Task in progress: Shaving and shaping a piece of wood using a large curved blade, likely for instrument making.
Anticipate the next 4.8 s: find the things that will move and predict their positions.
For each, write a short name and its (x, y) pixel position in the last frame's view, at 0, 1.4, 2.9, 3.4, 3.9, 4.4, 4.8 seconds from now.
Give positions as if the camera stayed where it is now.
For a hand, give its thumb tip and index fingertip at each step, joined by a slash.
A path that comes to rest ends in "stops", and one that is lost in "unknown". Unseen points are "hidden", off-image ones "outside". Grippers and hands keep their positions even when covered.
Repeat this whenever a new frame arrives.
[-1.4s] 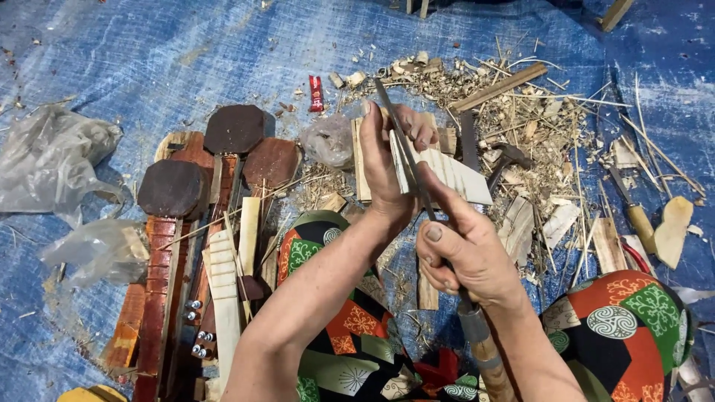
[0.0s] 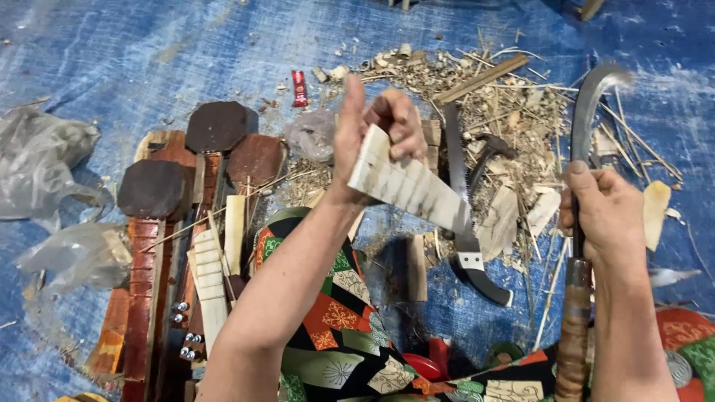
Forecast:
pale wooden fretboard: (411, 188) (555, 116) (563, 100) (546, 99) (516, 116) stops
curved billhook knife with wooden handle: (579, 212) (545, 198) (443, 202) (443, 200) (456, 198) stops
left hand: (347, 84)/(394, 124) (398, 101)/(445, 103) (404, 130)/(433, 134) (408, 120)/(444, 155) (415, 127)/(449, 156) (414, 129)/(446, 152) (412, 125)/(434, 169)
right hand: (575, 164)/(573, 181) (553, 169)/(543, 140) (432, 221)/(446, 142) (430, 211)/(445, 153) (447, 209)/(451, 151) (452, 208)/(455, 147) (445, 210)/(455, 145)

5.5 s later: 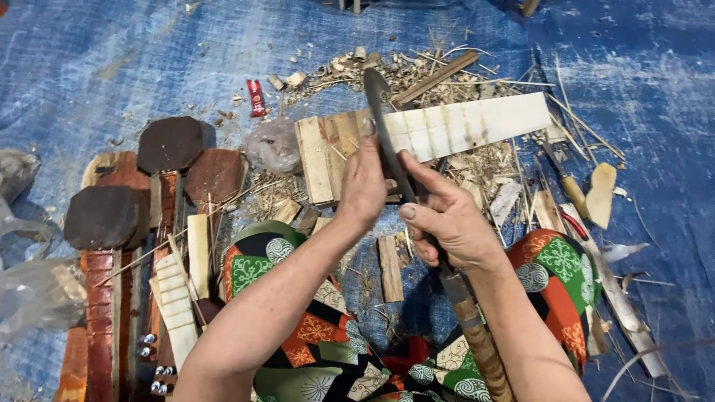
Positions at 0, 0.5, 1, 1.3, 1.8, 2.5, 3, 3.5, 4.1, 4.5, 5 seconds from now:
pale wooden fretboard: (467, 125) (480, 128) (439, 91) (430, 90) (492, 127) (458, 116) (399, 73) (434, 101) (430, 104) (398, 123) (367, 123)
curved billhook knife with wooden handle: (411, 201) (423, 209) (521, 195) (498, 206) (432, 189) (469, 217) (497, 202) (492, 190) (489, 187) (443, 194) (431, 196)
left hand: (364, 134)/(401, 160) (383, 149)/(393, 162) (328, 102)/(363, 113) (347, 105)/(370, 122) (406, 142)/(423, 172) (396, 130)/(416, 158) (295, 80)/(336, 101) (287, 74)/(330, 93) (250, 87)/(329, 78) (396, 128)/(398, 128) (375, 126)/(374, 128)
right hand: (404, 211)/(408, 155) (408, 218)/(412, 153) (508, 167)/(524, 117) (488, 176)/(502, 123) (423, 194)/(437, 127) (450, 187)/(449, 122) (505, 159)/(475, 163) (496, 159)/(466, 143) (492, 159)/(485, 126) (444, 175)/(443, 148) (428, 174)/(426, 147)

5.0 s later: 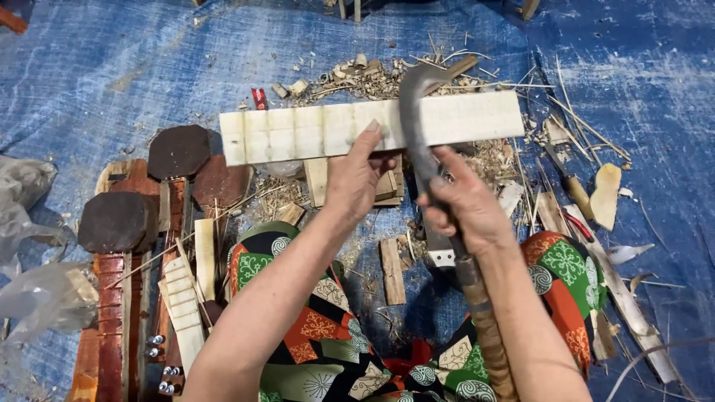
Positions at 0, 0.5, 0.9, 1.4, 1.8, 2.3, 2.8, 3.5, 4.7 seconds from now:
pale wooden fretboard: (372, 125) (351, 124) (342, 122) (323, 120) (340, 99) (361, 97) (388, 110) (442, 161) (450, 185)
curved billhook knife with wooden handle: (436, 195) (449, 192) (451, 193) (505, 193) (460, 204) (448, 211) (483, 196) (434, 235) (432, 232)
left hand: (379, 128)/(379, 130) (361, 125)/(365, 122) (350, 123)/(351, 118) (319, 117)/(325, 115) (353, 114)/(345, 110) (368, 120)/(361, 109) (371, 127)/(367, 101) (383, 170)/(401, 167) (398, 187)/(390, 194)
right hand: (431, 174)/(430, 147) (443, 171)/(441, 140) (444, 168)/(443, 137) (498, 160)/(501, 142) (457, 177)/(455, 171) (437, 188)/(439, 182) (480, 174)/(473, 163) (439, 232)/(448, 217) (442, 241)/(431, 214)

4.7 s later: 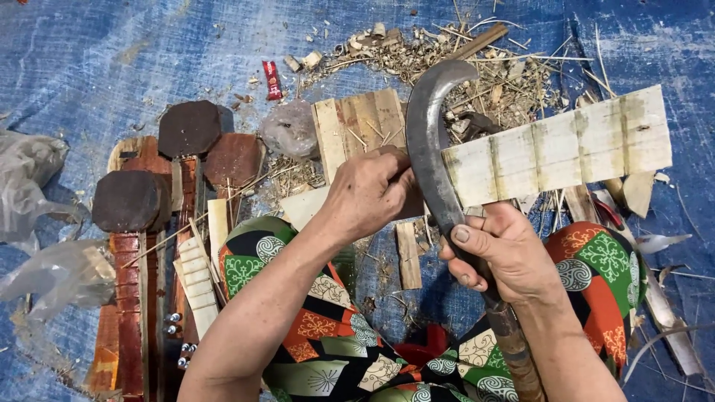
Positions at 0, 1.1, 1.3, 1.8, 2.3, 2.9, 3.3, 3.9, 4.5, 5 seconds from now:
pale wooden fretboard: (475, 173) (473, 174) (474, 174) (473, 176) (472, 179) (466, 178) (474, 174) (468, 171) (477, 175) (461, 154)
curved billhook knife with wooden handle: (451, 223) (451, 220) (455, 218) (454, 211) (455, 211) (450, 214) (452, 210) (450, 211) (455, 209) (439, 219)
left hand: (416, 173)/(407, 181) (415, 171)/(411, 180) (419, 172)/(417, 178) (420, 177)/(418, 184) (422, 185)/(420, 191) (419, 180)/(412, 179) (423, 184)/(417, 181) (419, 176)/(408, 178) (428, 182)/(421, 181) (404, 164)/(398, 169)
right hand: (462, 233)/(451, 203) (461, 231)/(453, 220) (463, 225)/(454, 221) (469, 218)/(462, 224) (468, 216)/(461, 224) (465, 218)/(459, 232) (468, 215)/(463, 226) (463, 216)/(454, 221) (468, 212)/(461, 235) (449, 222)/(448, 178)

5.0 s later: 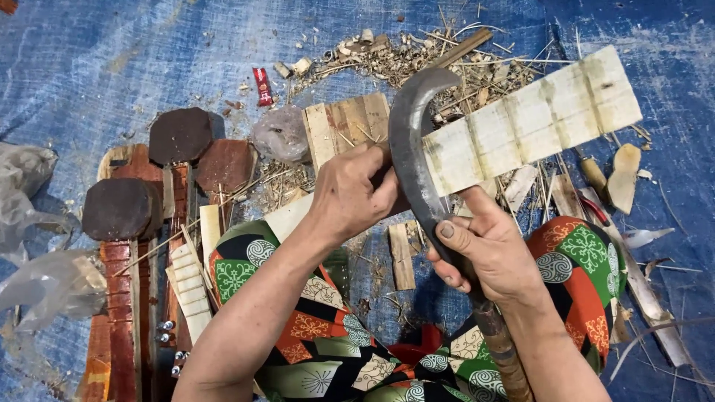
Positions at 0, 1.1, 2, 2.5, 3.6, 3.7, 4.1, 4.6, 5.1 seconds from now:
pale wooden fretboard: (452, 156) (459, 174) (425, 160) (366, 108) (452, 128) (465, 121) (478, 132) stops
curved billhook knife with wooden handle: (433, 220) (443, 219) (460, 220) (471, 215) (478, 208) (461, 209) (452, 212) stops
left hand: (397, 167)/(392, 172) (412, 182)/(399, 185) (425, 175)/(412, 153) (393, 142)/(375, 120) (406, 158)/(430, 151) (417, 166)/(437, 151) (430, 175)/(444, 162) (428, 177)/(440, 170) (431, 183)/(445, 164)
right hand: (443, 223)/(441, 180) (458, 219)/(454, 216) (472, 207)/(451, 174) (491, 225)/(472, 207) (485, 202)/(476, 151) (471, 210)/(463, 153) (462, 216)/(463, 156) (458, 218)/(465, 172) (460, 219)/(466, 177)

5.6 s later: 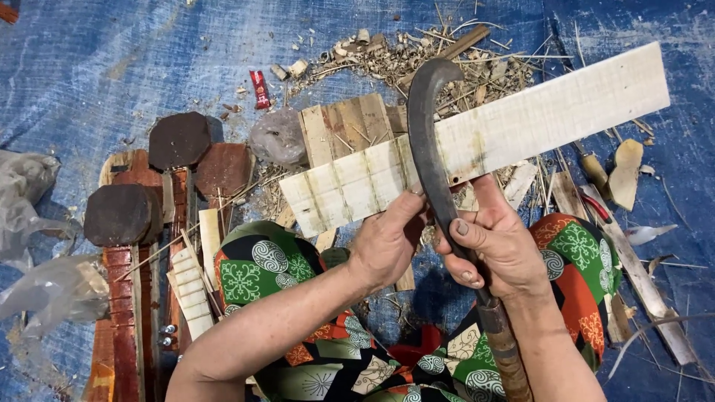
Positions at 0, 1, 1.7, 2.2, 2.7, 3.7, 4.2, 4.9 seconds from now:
pale wooden fretboard: (475, 140) (458, 167) (473, 153) (474, 153) (475, 166) (481, 156) (483, 160) (483, 172)
curved billhook knife with wooden handle: (446, 216) (448, 213) (448, 215) (449, 214) (458, 213) (459, 223) stops
left hand: (413, 203)/(430, 183) (420, 246)/(436, 218) (422, 198)/(437, 197) (426, 221)/(434, 202) (440, 239)/(462, 221) (441, 200)/(452, 210) (434, 239)/(449, 210) (436, 253)/(451, 221)
right hand: (456, 221)/(461, 165) (461, 224)/(465, 185) (462, 224)/(465, 181) (465, 224)/(469, 190) (472, 222)/(479, 201) (470, 239)/(464, 192) (474, 238)/(471, 199) (475, 227)/(479, 209)

